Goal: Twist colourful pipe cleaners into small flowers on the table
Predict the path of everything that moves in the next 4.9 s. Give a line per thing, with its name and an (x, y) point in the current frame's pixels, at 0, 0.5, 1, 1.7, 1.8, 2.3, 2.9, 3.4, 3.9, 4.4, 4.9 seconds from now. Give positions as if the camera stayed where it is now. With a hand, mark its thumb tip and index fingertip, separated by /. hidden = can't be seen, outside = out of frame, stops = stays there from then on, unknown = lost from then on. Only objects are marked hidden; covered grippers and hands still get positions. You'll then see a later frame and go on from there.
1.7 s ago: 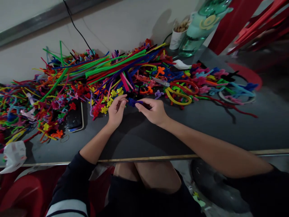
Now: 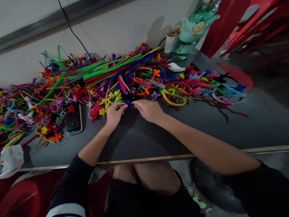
dark purple pipe cleaner flower: (129, 104) (136, 109) (132, 108) (132, 107) (132, 107) (132, 105) (133, 106) (136, 107) (133, 106) stops
left hand: (128, 104)/(126, 104) (136, 113)/(133, 112) (134, 110)/(129, 105) (133, 107)/(130, 108) (134, 107)/(129, 109) (128, 107)/(131, 102) (128, 110)/(130, 105) (132, 111)/(133, 106) (134, 109)/(134, 105) (134, 109)/(133, 107) (137, 111)/(133, 110)
right hand: (136, 104)/(131, 104) (137, 102)/(135, 104) (136, 110)/(127, 108) (133, 112)/(131, 112) (133, 111)/(132, 113) (132, 107)/(135, 110) (131, 108)/(136, 110) (132, 109)/(140, 114) (134, 105)/(141, 114) (133, 110)/(139, 116) (136, 106)/(143, 115)

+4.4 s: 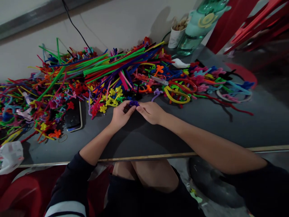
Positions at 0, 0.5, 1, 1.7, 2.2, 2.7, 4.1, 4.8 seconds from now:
left hand: (136, 107)/(134, 104) (138, 108)/(134, 107) (137, 108)/(133, 108) (134, 108)/(135, 104) (132, 108)/(133, 105) (129, 107)/(131, 106) (129, 104)/(131, 98) (129, 106)/(134, 100)
right hand: (135, 107)/(140, 113) (137, 103)/(144, 112) (139, 101)/(144, 111) (135, 104)/(139, 110) (135, 105)/(137, 110) (135, 106)/(137, 111) (138, 103)/(136, 102) (138, 107)/(136, 106)

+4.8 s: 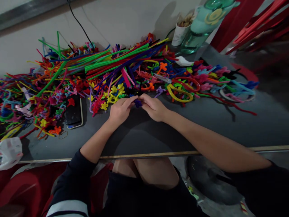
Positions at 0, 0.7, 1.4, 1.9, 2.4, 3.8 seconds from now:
left hand: (131, 103)/(136, 98) (135, 103)/(137, 99) (132, 100)/(135, 96) (136, 105)/(138, 101) (135, 101)/(135, 97) (136, 101)/(135, 104)
right hand: (140, 105)/(138, 104) (138, 99)/(140, 108) (138, 100)/(139, 105) (139, 104)/(141, 107) (137, 103)/(137, 104) (142, 96)/(139, 95)

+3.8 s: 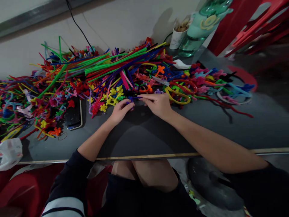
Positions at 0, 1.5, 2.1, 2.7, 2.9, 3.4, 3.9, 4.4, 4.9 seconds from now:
left hand: (135, 103)/(133, 106) (137, 104)/(136, 101) (137, 105)/(136, 107) (131, 97)/(137, 100) (133, 99)/(141, 103) (131, 106)/(133, 105) (136, 107)/(135, 106) (137, 105)/(135, 102) (133, 101)/(132, 101)
right hand: (140, 98)/(137, 97) (140, 100)/(136, 100) (141, 100)/(135, 100) (141, 97)/(138, 97) (142, 98)/(138, 98) (141, 99)/(137, 100) (138, 103)/(132, 104) (139, 102)/(135, 103) (136, 104)/(131, 103)

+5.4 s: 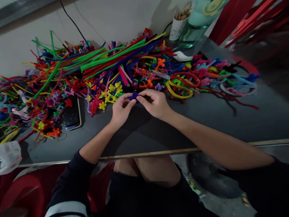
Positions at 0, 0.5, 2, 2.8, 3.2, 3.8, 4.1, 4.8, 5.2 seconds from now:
dark purple pipe cleaner flower: (134, 96) (135, 97) (135, 103) (134, 100) stops
left hand: (136, 99)/(133, 95) (134, 98)/(132, 96) (130, 103)/(134, 98) (133, 102)/(133, 100) (135, 100)/(132, 101) (133, 102)/(133, 95) (132, 102)/(134, 98) (133, 103)/(132, 100) (129, 99)/(133, 96)
right hand: (136, 97)/(135, 98) (134, 101)/(132, 99) (135, 104)/(141, 107) (135, 102)/(134, 102) (134, 101)/(133, 100) (133, 100)/(133, 100) (133, 100)/(134, 100) (135, 101)/(132, 89) (133, 99)/(137, 103)

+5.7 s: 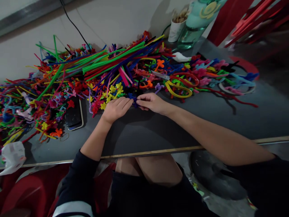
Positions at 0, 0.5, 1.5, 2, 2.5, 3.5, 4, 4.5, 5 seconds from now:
dark purple pipe cleaner flower: (135, 102) (135, 102) (134, 103) (135, 100) (135, 98) (136, 96) (133, 99) (134, 103) (132, 115)
left hand: (129, 104)/(133, 102) (133, 104)/(131, 108) (132, 105)/(128, 107) (135, 99)/(133, 106) (135, 100)/(132, 103) (135, 101)/(132, 96) (134, 99)/(135, 101) (133, 98)/(139, 103) (130, 98)/(151, 119)
right hand: (133, 103)/(138, 106) (134, 103)/(136, 105) (133, 103)/(135, 106) (137, 100)/(137, 103) (136, 98)/(138, 104) (140, 96)/(140, 98) (138, 99)/(136, 100) (138, 103)/(135, 101) (135, 115)/(130, 111)

